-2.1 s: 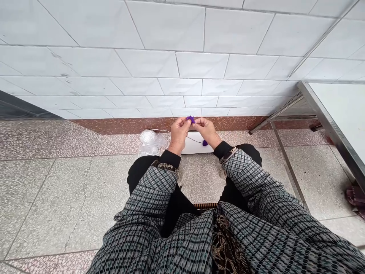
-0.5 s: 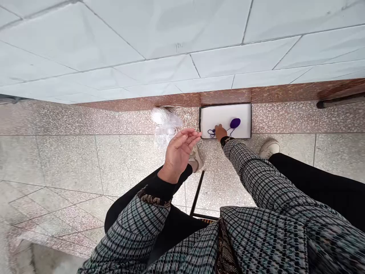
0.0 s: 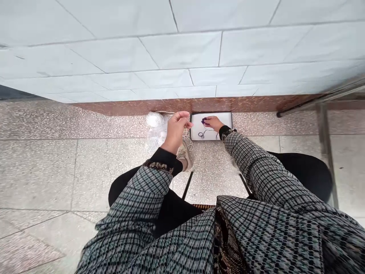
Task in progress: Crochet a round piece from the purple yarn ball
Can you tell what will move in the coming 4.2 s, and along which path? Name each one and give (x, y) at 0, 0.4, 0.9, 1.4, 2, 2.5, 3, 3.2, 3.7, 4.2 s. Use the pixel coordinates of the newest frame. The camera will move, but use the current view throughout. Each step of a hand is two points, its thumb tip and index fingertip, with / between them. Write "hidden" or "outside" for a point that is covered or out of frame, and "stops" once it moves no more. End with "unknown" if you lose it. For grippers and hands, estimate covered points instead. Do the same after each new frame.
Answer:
small purple yarn ball: (204, 121) (209, 108) (208, 108) (214, 105) (214, 115) (214, 123) (211, 106) (209, 108) (218, 108) (213, 118)
left hand: (188, 120)/(188, 115) (206, 104)/(208, 107) (207, 107)/(205, 104) (213, 107)/(214, 111) (211, 113)/(213, 119) (210, 117)/(212, 122) (218, 109)/(214, 114) (210, 112)/(209, 116) (212, 115)/(213, 120) (210, 117)/(211, 122)
right hand: (200, 123)/(203, 121) (204, 104)/(209, 105) (205, 109)/(204, 108) (209, 102)/(217, 105) (209, 117)/(217, 117) (214, 125)/(216, 125) (211, 107)/(216, 109) (209, 110)/(215, 112) (210, 111)/(218, 112) (212, 124)/(216, 123)

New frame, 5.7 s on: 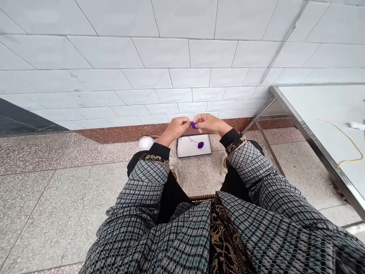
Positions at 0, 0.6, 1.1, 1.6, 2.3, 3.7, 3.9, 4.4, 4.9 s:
small purple yarn ball: (193, 125) (201, 125) (234, 83) (211, 106) (208, 110) (194, 120) (194, 116) stops
left hand: (191, 124)/(189, 128) (198, 122)/(193, 124) (194, 129)/(193, 130) (209, 119)/(207, 124) (207, 114)/(209, 114) (192, 122)/(193, 123) (193, 119)/(193, 120) (194, 122)/(196, 125) (193, 124)/(196, 128)
right hand: (194, 128)/(195, 124) (202, 128)/(202, 125) (224, 82)/(227, 86) (209, 107)/(213, 106) (203, 108)/(210, 111) (189, 119)/(195, 119) (189, 116)/(195, 117) (190, 113)/(196, 114) (192, 117)/(198, 118)

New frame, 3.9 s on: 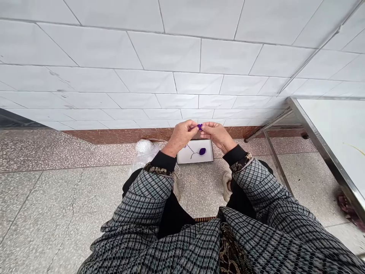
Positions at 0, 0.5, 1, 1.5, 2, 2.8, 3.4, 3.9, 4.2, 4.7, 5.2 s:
small purple yarn ball: (200, 126) (200, 123) (201, 126) (202, 136) (203, 141) (203, 128) (198, 128) (206, 122) (198, 141) (202, 139) (203, 132)
left hand: (198, 129)/(198, 130) (198, 131)/(200, 134) (197, 133)/(200, 137) (198, 133)/(198, 137) (200, 136)/(196, 140) (199, 130)/(204, 130) (195, 130)/(195, 134) unknown
right hand: (194, 127)/(201, 127) (195, 122)/(202, 124) (198, 128)/(203, 128) (200, 138)/(203, 135) (202, 144)/(204, 140) (200, 128)/(206, 129) (193, 131)/(199, 127) (201, 125)/(207, 125) (198, 144)/(200, 142) (202, 141)/(201, 139) (200, 136)/(201, 134)

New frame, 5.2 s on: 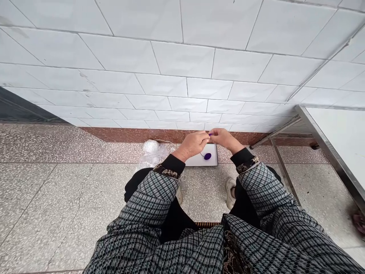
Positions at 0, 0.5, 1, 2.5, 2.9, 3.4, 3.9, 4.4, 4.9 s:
small purple yarn ball: (210, 135) (209, 132) (208, 129) (207, 127) (205, 131) (210, 129) (206, 135) (207, 135) (210, 128)
left hand: (205, 139)/(207, 144) (207, 142)/(207, 147) (206, 141)/(206, 147) (204, 130)/(206, 131) (203, 134)/(202, 136) (204, 134)/(206, 138) (201, 133)/(200, 138) (205, 136)/(204, 141) (209, 143)/(206, 148)
right hand: (206, 139)/(208, 137) (208, 134)/(210, 132) (204, 130)/(208, 130) (204, 128)/(209, 129) (202, 132)/(207, 129) (206, 130)/(210, 129) (203, 137)/(206, 135) (205, 137)/(207, 135) (205, 130)/(210, 127)

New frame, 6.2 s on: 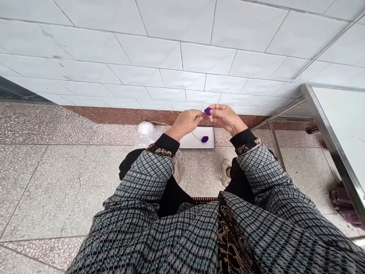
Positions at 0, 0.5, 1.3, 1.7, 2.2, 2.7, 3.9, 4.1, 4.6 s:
small purple yarn ball: (208, 111) (204, 117) (207, 113) (202, 126) (206, 116) (212, 113) (207, 119) (208, 114) (206, 119)
left hand: (201, 118)/(201, 123) (199, 118)/(200, 123) (203, 125)/(203, 130) (199, 119)/(201, 124) (207, 128)/(207, 133) (204, 124)/(204, 129) (200, 119)/(203, 124) (206, 125)/(206, 132) (200, 119)/(201, 124)
right hand: (203, 114)/(208, 111) (202, 119)/(206, 115) (203, 115)/(206, 110) (202, 128)/(202, 123) (204, 120)/(208, 117) (207, 116)/(212, 112) (204, 122)/(207, 118) (203, 115)/(210, 113) (201, 123)/(206, 118)

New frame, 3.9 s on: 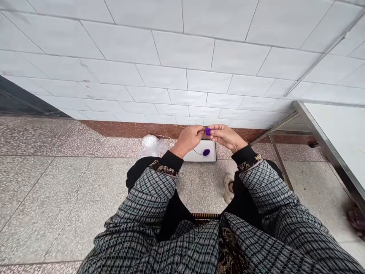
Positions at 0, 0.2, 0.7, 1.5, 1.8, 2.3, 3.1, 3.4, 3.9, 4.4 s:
small purple yarn ball: (208, 132) (209, 127) (207, 132) (214, 120) (212, 123) (209, 128) (215, 121) (207, 140) (211, 129) (213, 123)
left hand: (202, 132)/(204, 136) (207, 138)/(207, 144) (202, 132)/(202, 137) (206, 137)/(204, 143) (206, 139)/(207, 144) (205, 139)/(204, 144) (209, 144)/(208, 148) (205, 137)/(204, 141) (211, 146)/(209, 151) (205, 140)/(204, 145)
right hand: (206, 134)/(208, 131) (205, 128)/(211, 126) (203, 135)/(207, 130) (207, 121)/(212, 121) (201, 142)/(207, 136) (203, 131)/(210, 128) (208, 121)/(214, 120) (203, 143)/(206, 137) (204, 131)/(212, 127) (205, 126)/(213, 124)

